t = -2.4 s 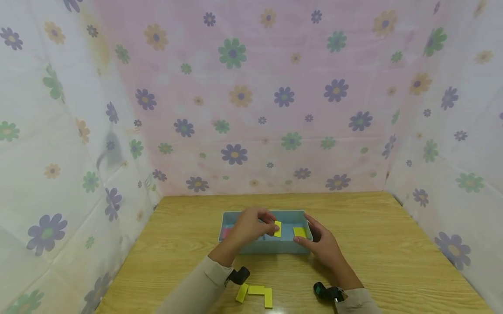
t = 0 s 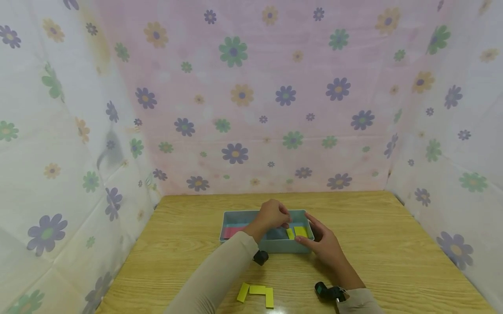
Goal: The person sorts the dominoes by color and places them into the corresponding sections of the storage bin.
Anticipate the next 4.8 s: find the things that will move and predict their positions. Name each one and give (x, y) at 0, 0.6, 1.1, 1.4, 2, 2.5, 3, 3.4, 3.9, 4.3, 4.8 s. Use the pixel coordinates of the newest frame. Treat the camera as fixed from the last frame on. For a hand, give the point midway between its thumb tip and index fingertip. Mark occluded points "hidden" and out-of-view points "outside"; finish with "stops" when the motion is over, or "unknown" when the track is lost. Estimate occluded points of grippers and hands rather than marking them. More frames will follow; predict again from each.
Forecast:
left hand: (296, 220) (299, 218) (302, 222) (301, 218) (300, 215) (295, 215) (285, 229) (283, 255) (278, 289) (273, 294) (271, 293)

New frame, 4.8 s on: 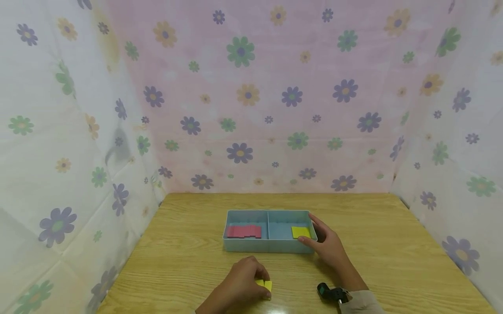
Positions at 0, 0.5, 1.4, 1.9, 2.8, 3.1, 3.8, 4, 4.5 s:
yellow domino: (268, 288) (270, 282) (274, 270) (276, 248) (264, 229) (264, 224) (272, 220) (274, 220) (278, 221)
left hand: (274, 292) (276, 288) (280, 271) (282, 247) (269, 228) (269, 224) (277, 219) (279, 220) (284, 222)

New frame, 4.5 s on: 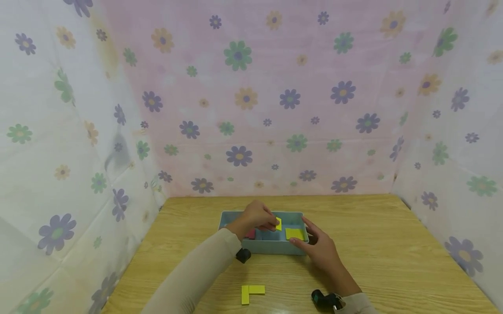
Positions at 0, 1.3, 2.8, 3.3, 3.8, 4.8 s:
yellow domino: (278, 223) (280, 227) (283, 233) stops
left hand: (284, 225) (286, 226) (293, 215) (293, 216) (291, 216) (266, 247)

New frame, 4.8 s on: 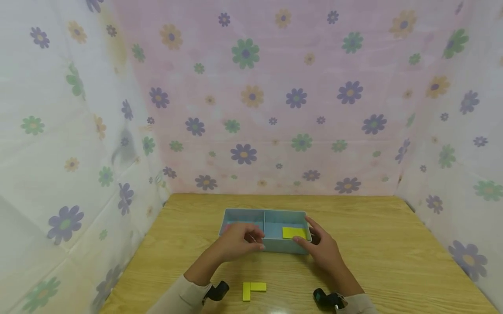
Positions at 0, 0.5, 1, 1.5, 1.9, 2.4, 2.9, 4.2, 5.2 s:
yellow domino: (259, 286) (259, 286) (259, 286) (259, 286) (261, 281) (263, 278) (266, 272) (272, 235) (278, 224)
left hand: (269, 245) (258, 276) (262, 289) (263, 291) (266, 286) (269, 282) (271, 274) (278, 234) (283, 223)

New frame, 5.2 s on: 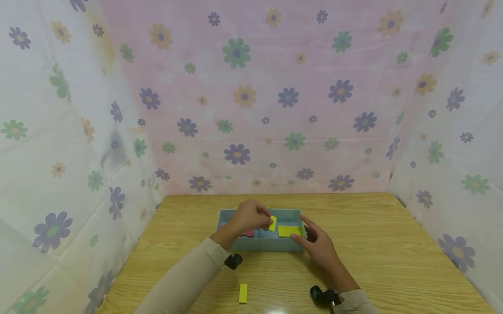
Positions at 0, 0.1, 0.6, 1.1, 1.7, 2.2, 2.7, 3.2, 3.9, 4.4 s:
left hand: (278, 222) (278, 221) (278, 217) (280, 219) (280, 219) (280, 220) (279, 218) (287, 212) stops

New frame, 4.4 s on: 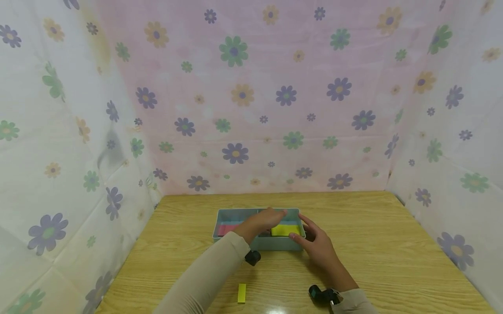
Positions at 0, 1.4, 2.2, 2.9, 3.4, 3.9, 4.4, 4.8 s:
yellow domino: (241, 293) (241, 293) (243, 289) (240, 280) (246, 268) (255, 256) (259, 236) (263, 225)
left hand: (287, 214) (248, 276) (248, 291) (245, 283) (251, 271) (259, 257) (263, 236) (267, 225)

